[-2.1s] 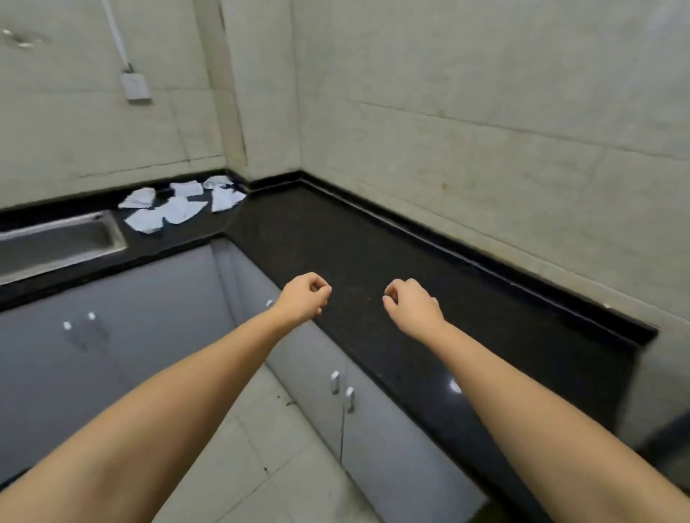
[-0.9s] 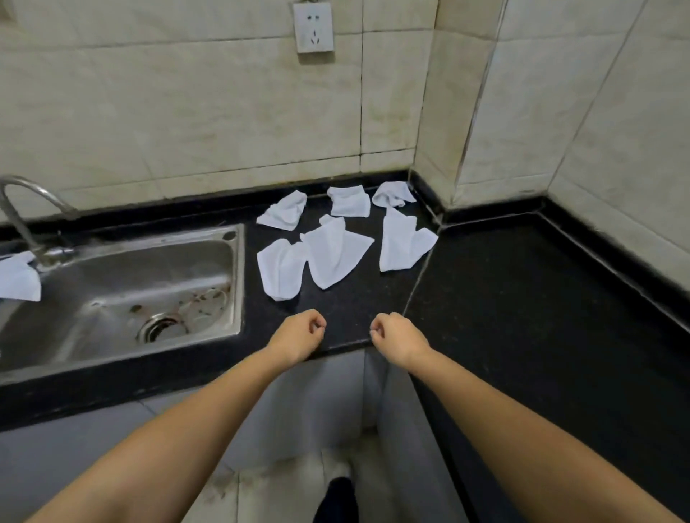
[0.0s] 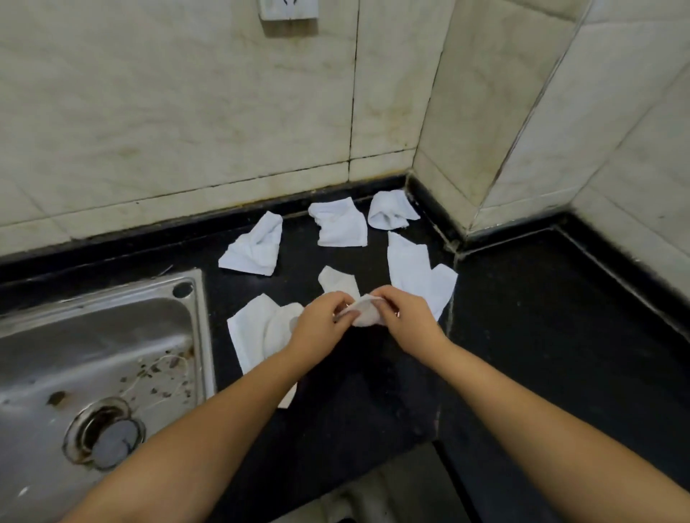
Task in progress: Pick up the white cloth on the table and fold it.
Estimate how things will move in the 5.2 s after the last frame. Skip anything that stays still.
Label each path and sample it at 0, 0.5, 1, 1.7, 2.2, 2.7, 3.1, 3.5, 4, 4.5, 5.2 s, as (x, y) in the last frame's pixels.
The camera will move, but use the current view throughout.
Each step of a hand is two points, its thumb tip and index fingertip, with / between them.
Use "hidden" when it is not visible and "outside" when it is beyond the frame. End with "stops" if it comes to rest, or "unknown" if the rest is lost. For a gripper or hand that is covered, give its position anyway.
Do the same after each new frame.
white cloth: (354, 301) (524, 318) (560, 463) (534, 429) (518, 432) (541, 438) (535, 440) (532, 439) (528, 438) (579, 388) (564, 459)
left hand: (355, 309)/(350, 312) (470, 266)/(455, 280) (486, 442)/(467, 455) (484, 383)/(466, 366) (481, 418)/(454, 387) (477, 412)/(457, 380) (479, 411)/(455, 390) (476, 418)/(452, 411) (478, 420)/(453, 413) (550, 332)/(543, 343) (532, 454)/(525, 450)
right hand: (376, 299)/(368, 300) (655, 283)/(635, 286) outside (604, 425)/(606, 399) (494, 376)/(483, 357) (630, 469)/(634, 446) (493, 383)/(488, 370) (495, 377)/(487, 366) (478, 373)/(473, 354) (617, 331)/(613, 332) (592, 491)/(590, 490)

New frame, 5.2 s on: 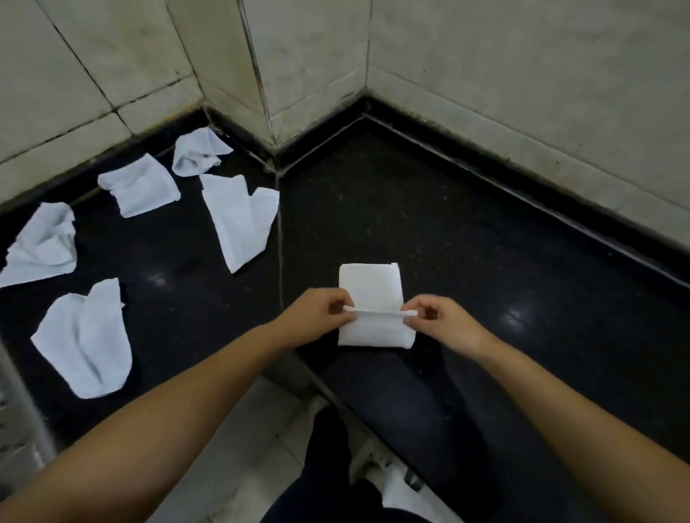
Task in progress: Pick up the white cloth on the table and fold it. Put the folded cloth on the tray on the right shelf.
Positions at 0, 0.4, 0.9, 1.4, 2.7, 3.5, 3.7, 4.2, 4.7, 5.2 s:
white cloth: (374, 307) (371, 293) (373, 293) (459, 343) hidden hidden hidden hidden hidden hidden
left hand: (353, 316)/(349, 316) (347, 264)/(343, 264) (350, 282)/(344, 280) (428, 327)/(421, 312) unknown
right hand: (403, 320)/(400, 321) (393, 264)/(390, 259) (394, 283)/(399, 278) (489, 341)/(480, 332) unknown

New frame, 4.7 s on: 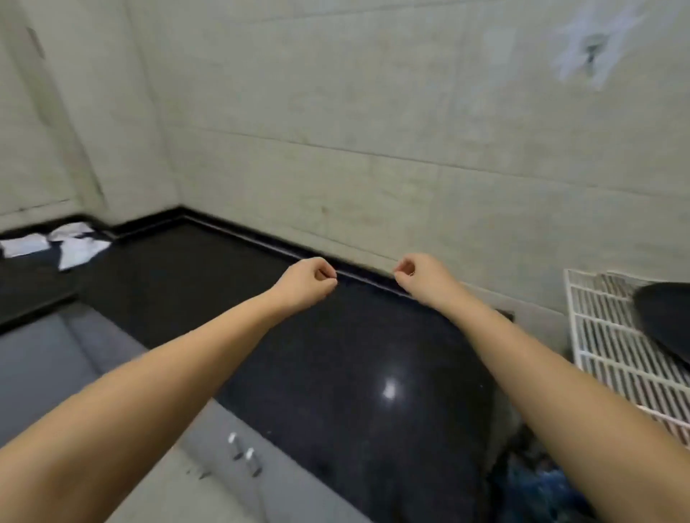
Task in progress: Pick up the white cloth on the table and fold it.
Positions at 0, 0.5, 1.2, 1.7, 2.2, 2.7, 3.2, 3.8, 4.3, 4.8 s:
white cloth: outside outside outside outside outside outside outside (0, 306) outside outside
left hand: (333, 282)/(335, 282) (17, 356)/(25, 349) outside outside outside outside outside outside outside outside
right hand: (396, 275)/(393, 277) (124, 324)/(123, 323) outside outside outside (24, 248)/(21, 251) (31, 271)/(31, 273) outside outside (10, 286)/(7, 287)

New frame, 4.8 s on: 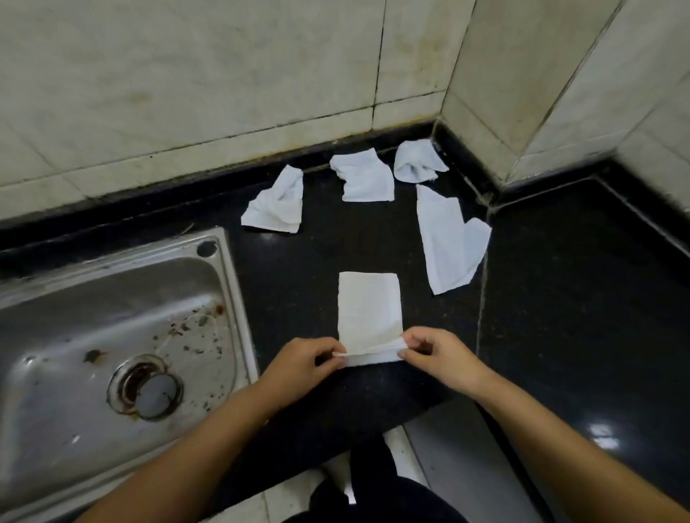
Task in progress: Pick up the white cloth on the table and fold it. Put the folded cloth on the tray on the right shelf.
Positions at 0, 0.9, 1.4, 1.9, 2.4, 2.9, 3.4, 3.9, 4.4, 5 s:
white cloth: (370, 319) (372, 300) (404, 312) outside hidden hidden hidden hidden hidden hidden
left hand: (343, 358)/(347, 358) (348, 286)/(330, 288) (376, 293)/(372, 275) outside unknown
right hand: (398, 353)/(396, 356) (390, 287)/(405, 286) (429, 311)/(425, 307) outside unknown

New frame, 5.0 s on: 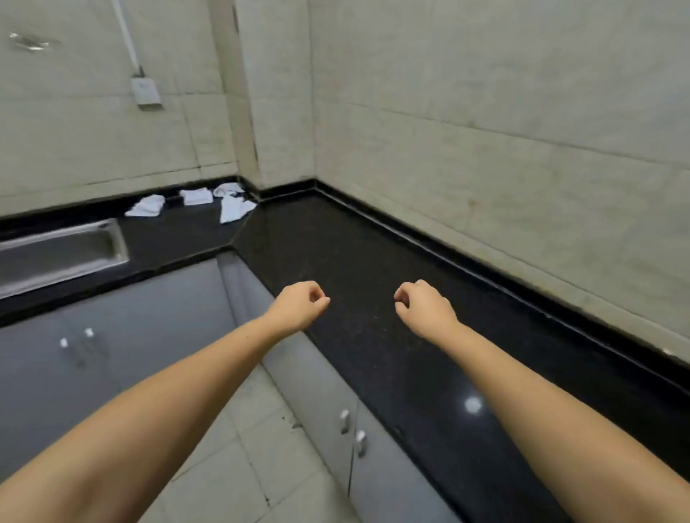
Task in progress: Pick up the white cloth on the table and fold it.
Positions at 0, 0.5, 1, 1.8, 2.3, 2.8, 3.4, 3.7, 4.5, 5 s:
white cloth: (235, 208) (235, 208) (235, 208) (233, 206) (222, 185) (206, 180) (210, 177) (209, 226) (211, 229) (207, 221)
left hand: (328, 298)/(324, 305) (221, 254)/(219, 260) (195, 227)/(198, 230) (224, 217)/(228, 218) (196, 190)/(198, 188) (194, 177)/(193, 168) (177, 177)/(179, 178) (182, 233)/(183, 236) (186, 226)/(176, 225) (183, 217)/(182, 219)
right hand: (398, 300)/(396, 297) (273, 253)/(274, 255) (230, 225)/(232, 228) (225, 216)/(226, 218) (228, 160)/(226, 160) (217, 141)/(215, 143) (230, 163)/(228, 164) (236, 226)/(237, 228) (212, 214)/(212, 211) (189, 203)/(188, 204)

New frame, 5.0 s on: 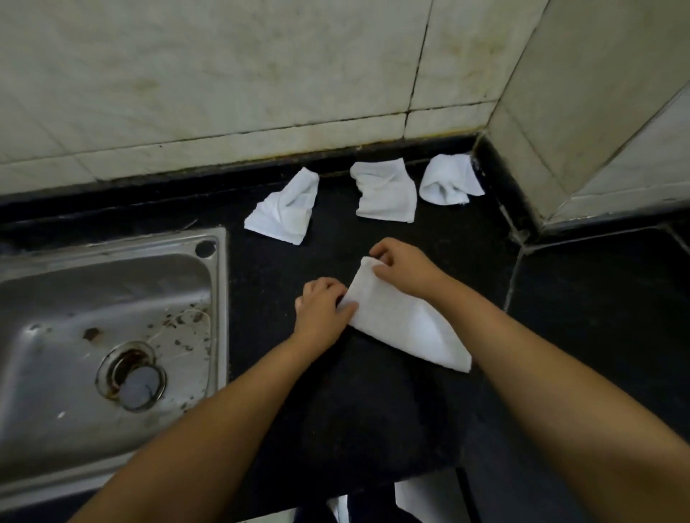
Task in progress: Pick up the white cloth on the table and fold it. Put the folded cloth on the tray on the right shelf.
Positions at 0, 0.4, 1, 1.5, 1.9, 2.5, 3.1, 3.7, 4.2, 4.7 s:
white cloth: (402, 317) (393, 233) (379, 313) (378, 299) (384, 300) outside hidden hidden hidden hidden
left hand: (355, 301)/(349, 295) (365, 236)/(368, 219) (356, 293)/(353, 295) (354, 275)/(340, 272) (360, 283)/(353, 284) (531, 521)/outside unknown
right hand: (375, 265)/(370, 256) (428, 229)/(425, 228) (406, 295)/(408, 299) (402, 280)/(417, 278) (404, 293)/(411, 289) outside unknown

